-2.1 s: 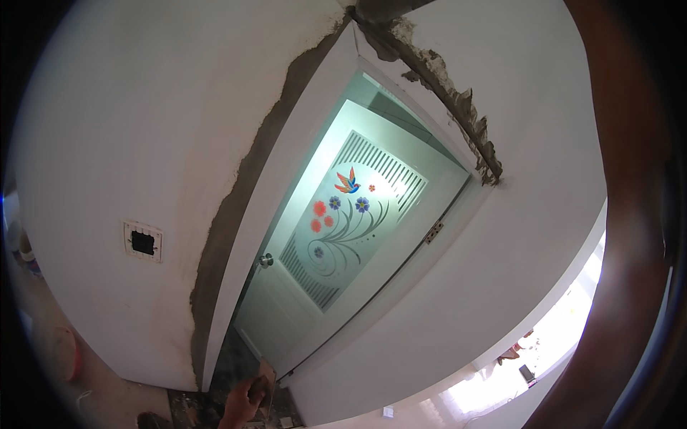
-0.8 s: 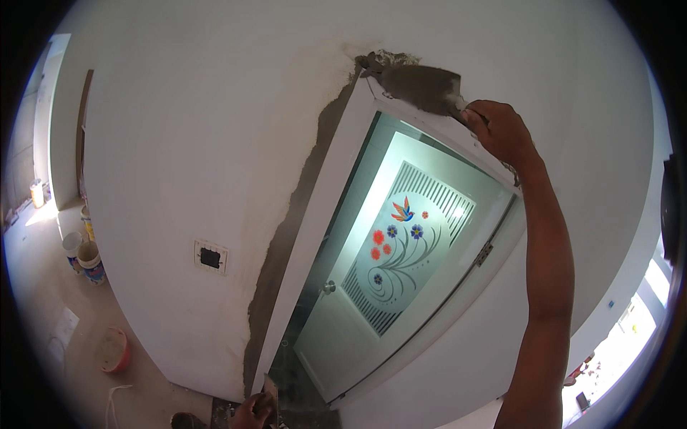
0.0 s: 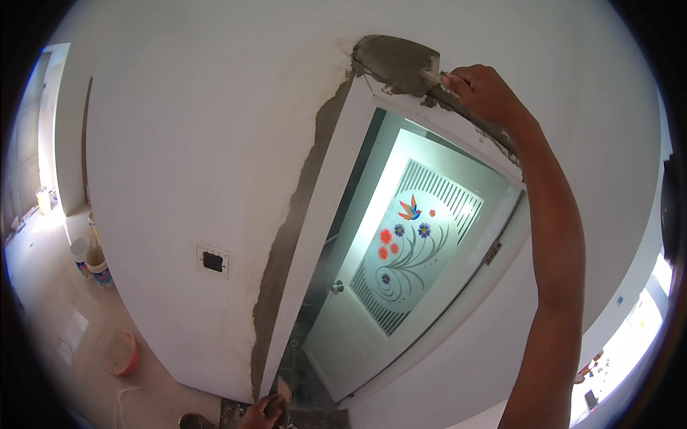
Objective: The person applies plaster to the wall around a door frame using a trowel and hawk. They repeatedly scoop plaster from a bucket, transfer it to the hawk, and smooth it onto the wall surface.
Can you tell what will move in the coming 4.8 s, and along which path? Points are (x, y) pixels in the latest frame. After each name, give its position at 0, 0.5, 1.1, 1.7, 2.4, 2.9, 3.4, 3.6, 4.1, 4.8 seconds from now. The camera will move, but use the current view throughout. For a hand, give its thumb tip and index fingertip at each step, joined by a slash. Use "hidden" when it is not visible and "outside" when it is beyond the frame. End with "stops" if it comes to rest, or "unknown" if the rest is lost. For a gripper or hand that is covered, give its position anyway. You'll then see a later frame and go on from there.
pointed trowel with wooden handle: (416, 69) (474, 96) (491, 147) (533, 237) (508, 217) (358, 384) outside outside outside outside
rectangular plastering hawk: (283, 400) (276, 401) (283, 386) (289, 383) (287, 383) (319, 384) (285, 402) outside outside hidden
left hand: (274, 408)/(270, 396) (270, 407)/(264, 394) (278, 397)/(275, 386) (284, 394)/(281, 384) (284, 396)/(278, 386) (328, 397)/(331, 386) (273, 397)/(285, 398) outside outside unknown
right hand: (450, 76)/(465, 93) (500, 106)/(513, 119) (498, 172)/(494, 184) (536, 240)/(527, 245) (519, 230)/(506, 231) (384, 396)/(376, 401) outside outside outside outside

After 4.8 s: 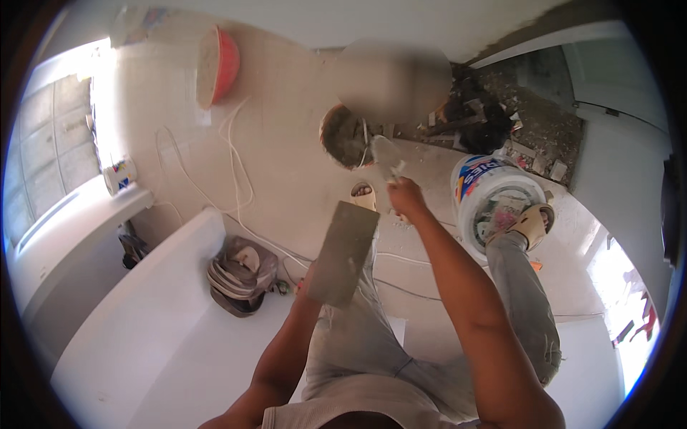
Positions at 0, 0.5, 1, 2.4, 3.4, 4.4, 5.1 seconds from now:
pointed trowel with wooden handle: (389, 164) (376, 136) (378, 158) hidden hidden hidden hidden
right hand: (388, 186)/(392, 187) (374, 151)/(383, 146) (374, 161)/(379, 165) unknown

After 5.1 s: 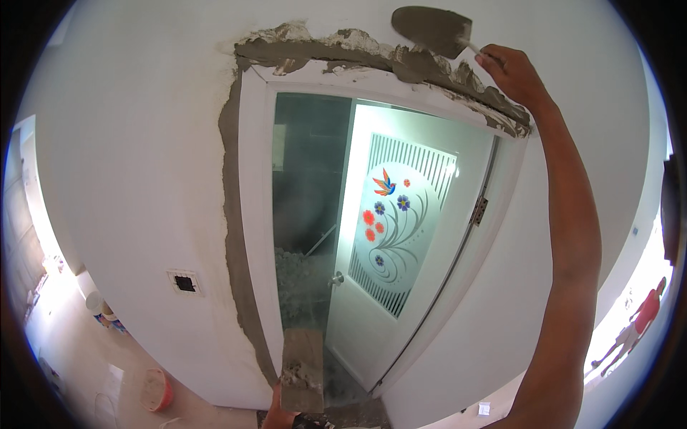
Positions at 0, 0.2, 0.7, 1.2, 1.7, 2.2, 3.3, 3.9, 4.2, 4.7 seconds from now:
pointed trowel with wooden handle: (451, 36) (412, 53) (387, 34) (365, 3) (303, 28) (292, 25) (337, 62) (471, 78) (454, 71) (469, 85)
left hand: (281, 374)/(293, 363) (282, 372)/(293, 361) (286, 371)/(296, 361) (292, 374)/(301, 365) (292, 376)/(301, 367) (293, 376)/(303, 366) (301, 383)/(308, 370) (299, 375)/(304, 363) (304, 374)/(309, 362) (309, 372)/(313, 361)
right hand: (476, 57)/(480, 59) (447, 63)/(454, 63) (421, 40)/(431, 43) (395, 16)/(407, 22) (340, 20)/(358, 25) (328, 19)/(347, 20) (379, 77)/(395, 83) (488, 103)/(495, 107) (480, 93)/(486, 91) (494, 97)/(497, 100)

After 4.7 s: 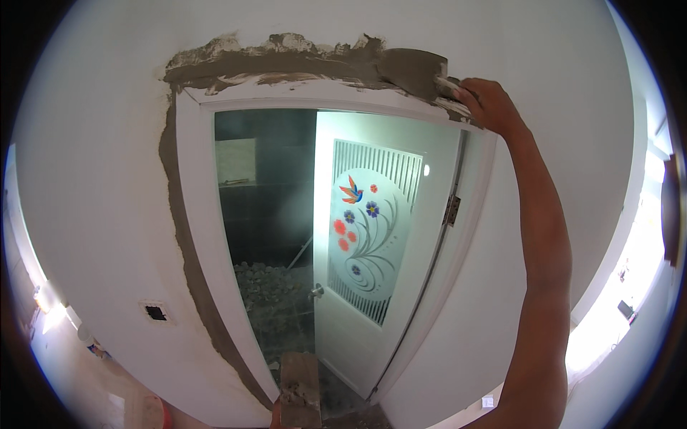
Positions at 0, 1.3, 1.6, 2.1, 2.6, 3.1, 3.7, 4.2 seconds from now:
pointed trowel with wooden handle: (427, 77) (474, 145) (357, 332) (369, 339) (438, 193) (459, 114) (469, 158) (422, 155)
rectangular plastering hawk: (299, 390) (305, 382) (297, 366) (331, 367) (314, 362) (315, 371) (297, 379) (291, 380)
left hand: (293, 391)/(296, 379) (297, 383)/(301, 367) (288, 366)/(291, 348) (312, 359)/(323, 352) (295, 357)/(304, 351) (304, 370)/(309, 360) (279, 373)/(292, 368) (270, 375)/(283, 367)
right hand: (455, 88)/(460, 90) (490, 183)/(487, 189) (401, 349)/(401, 344) (404, 357)/(404, 346) (461, 243)/(467, 232) (464, 136)/(458, 149) (475, 167)/(464, 179) (442, 155)/(431, 172)

